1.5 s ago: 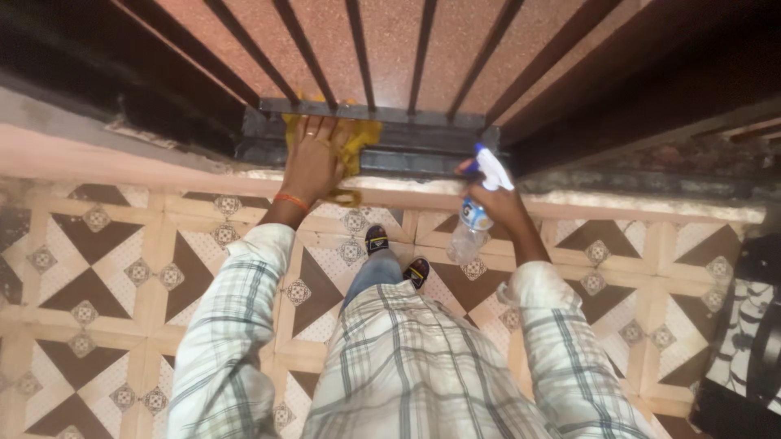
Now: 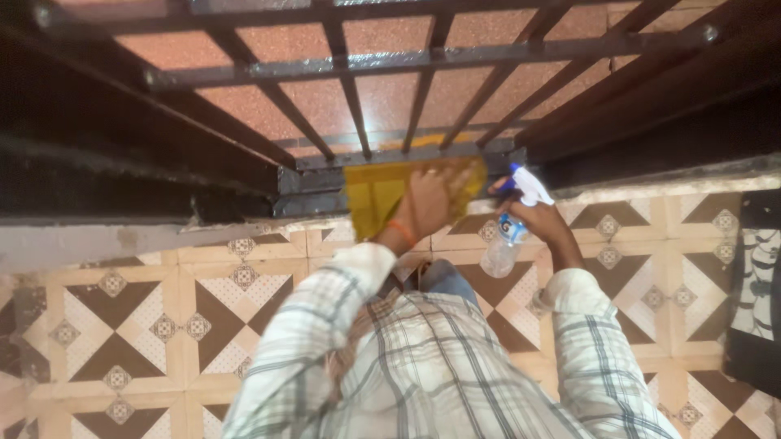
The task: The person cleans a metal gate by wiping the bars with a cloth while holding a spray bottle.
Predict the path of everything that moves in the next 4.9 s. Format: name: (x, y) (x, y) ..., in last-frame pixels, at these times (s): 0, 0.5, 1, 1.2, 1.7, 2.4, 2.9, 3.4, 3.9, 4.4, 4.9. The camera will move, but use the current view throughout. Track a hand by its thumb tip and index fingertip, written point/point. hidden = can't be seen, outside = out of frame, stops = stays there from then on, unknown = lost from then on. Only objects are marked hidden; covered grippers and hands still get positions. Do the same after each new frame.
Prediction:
yellow cloth: (397, 191) (348, 187) (347, 196) (347, 196) (313, 192) (260, 145) (309, 144) (255, 95) (291, 146) (229, 88) (297, 144)
left hand: (457, 203)/(466, 166) (348, 208)/(343, 174) (403, 195)/(399, 169) (381, 196)/(379, 174) (332, 214)/(297, 189) (283, 153)/(283, 141) (316, 158)/(314, 153) (284, 102)/(283, 94) (305, 146)/(296, 134) (268, 101)/(273, 93) (312, 151)/(311, 148)

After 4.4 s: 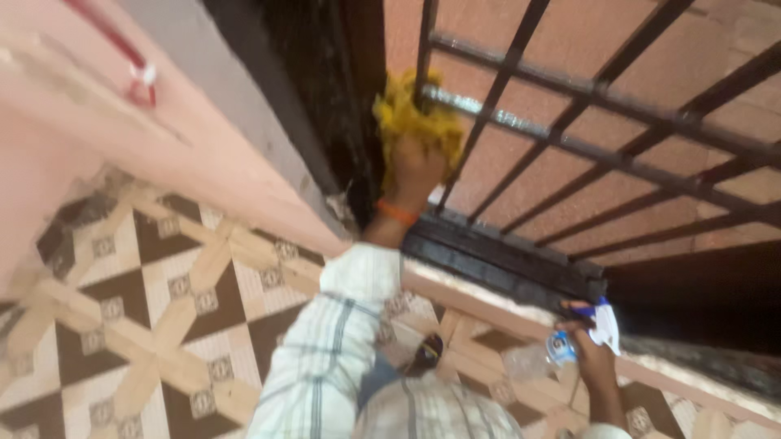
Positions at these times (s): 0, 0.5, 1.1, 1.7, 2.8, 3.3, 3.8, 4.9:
yellow cloth: (417, 122) (411, 188) (428, 83) (407, 202) (445, 198) (477, 133) (454, 178) (459, 130)
left hand: (439, 144)/(444, 140) (419, 199)/(419, 197) (452, 83)/(466, 87) (426, 217)/(422, 201) (460, 189)/(462, 185) (499, 145)/(505, 139) (467, 188)/(472, 185) (514, 154)/(494, 132)
right hand: (575, 330)/(572, 306) (574, 331)/(570, 307) (575, 330)/(572, 306) (574, 330)/(573, 306) (574, 330)/(572, 306) (575, 332)/(573, 306) (574, 331)/(574, 307) (572, 330)/(561, 324)

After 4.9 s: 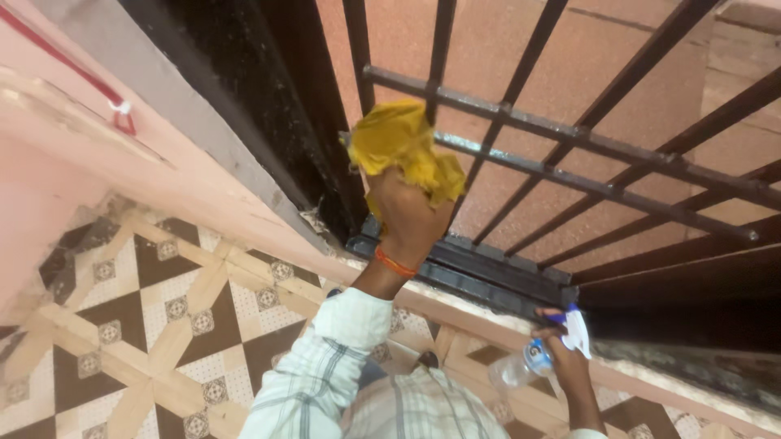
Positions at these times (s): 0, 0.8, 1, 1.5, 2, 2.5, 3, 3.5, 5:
yellow cloth: (405, 149) (514, 187) (435, 168) (487, 170) (564, 207) (503, 173) (483, 220) (470, 181) (450, 215)
left hand: (454, 168)/(437, 150) (522, 209)/(524, 192) (451, 179)/(453, 156) (509, 194)/(494, 186) (581, 223)/(551, 211) (530, 196)/(512, 195) (521, 239)/(515, 227) (489, 189)/(456, 159) (472, 219)/(470, 206)
right hand: (548, 339)/(537, 333) (549, 339)/(546, 317) (548, 338)/(542, 324) (548, 338)/(545, 315) stops

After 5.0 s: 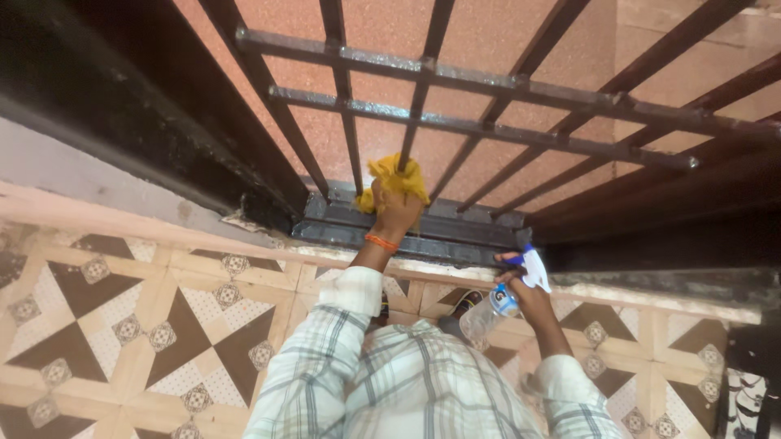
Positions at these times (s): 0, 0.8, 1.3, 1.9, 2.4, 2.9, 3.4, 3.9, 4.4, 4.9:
yellow cloth: (395, 180) (464, 154) (446, 177) (447, 179) (453, 172) (432, 204) (482, 204) (493, 174) (456, 205) (514, 148)
left hand: (420, 181)/(414, 167) (484, 186)/(481, 170) (468, 178)/(471, 155) (469, 164)/(466, 156) (477, 178)/(476, 153) (451, 222)/(447, 210) (533, 253)/(537, 234) (506, 191)/(507, 177) (464, 224)/(460, 224) (519, 180)/(526, 167)
right hand: (511, 281)/(507, 258) (512, 281)/(508, 259) (510, 279)/(508, 257) (509, 281)/(508, 258) (509, 279)/(509, 258) (510, 280)/(508, 259) (504, 286)/(503, 282) (510, 280)/(507, 261) stops

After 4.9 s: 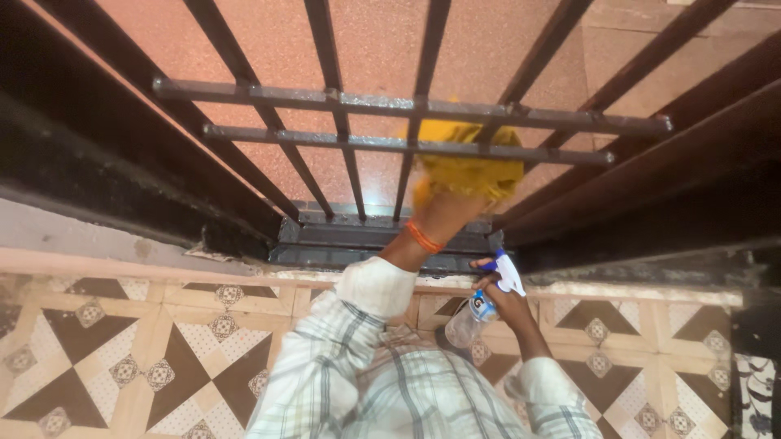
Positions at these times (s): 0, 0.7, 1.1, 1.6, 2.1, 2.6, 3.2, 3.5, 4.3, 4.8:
yellow cloth: (470, 159) (433, 213) (484, 160) (460, 184) (433, 212) (468, 173) (431, 215) (434, 248) (494, 194) (459, 227)
left hand: (478, 189)/(483, 176) (441, 235)/(437, 234) (472, 198)/(476, 201) (460, 220)/(459, 217) (442, 230)/(441, 232) (475, 206)/(481, 198) (440, 237)/(442, 234) (472, 275)/(476, 255) (514, 212)/(516, 180) (486, 231)/(490, 212)

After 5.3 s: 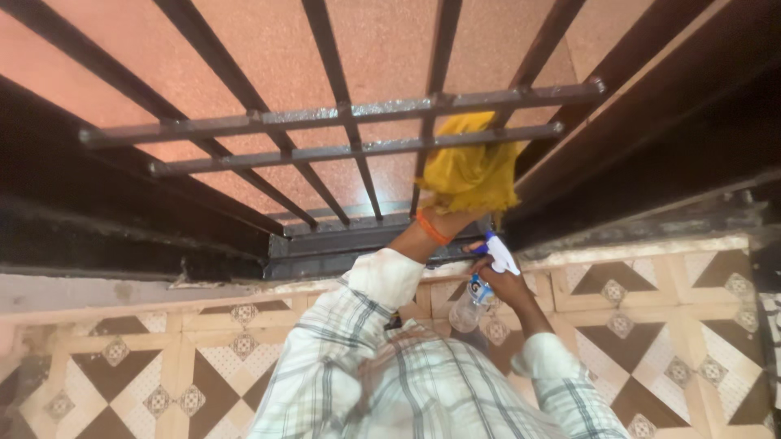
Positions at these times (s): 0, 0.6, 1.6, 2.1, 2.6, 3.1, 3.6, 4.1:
yellow cloth: (471, 168) (445, 218) (445, 200) (442, 216) (484, 145) (489, 164) (465, 205) (497, 156)
clear spray bottle with white and blue trigger: (478, 289) (480, 294) (487, 295) (483, 294) (486, 297) (487, 293) (488, 298) (514, 284)
left hand: (470, 174)/(494, 163) (472, 211)/(470, 203) (467, 208)/(465, 192) (477, 236)/(468, 213) (500, 189)/(505, 174) (519, 181)/(521, 153) (486, 204)/(486, 199) (514, 176)/(514, 153)
right hand: (483, 274)/(473, 250) (482, 274)/(473, 256) (484, 277)/(473, 257) (483, 278)/(474, 258) (486, 281)/(472, 259) (485, 279)/(472, 259) (486, 280)/(474, 260) (515, 272)/(506, 238)

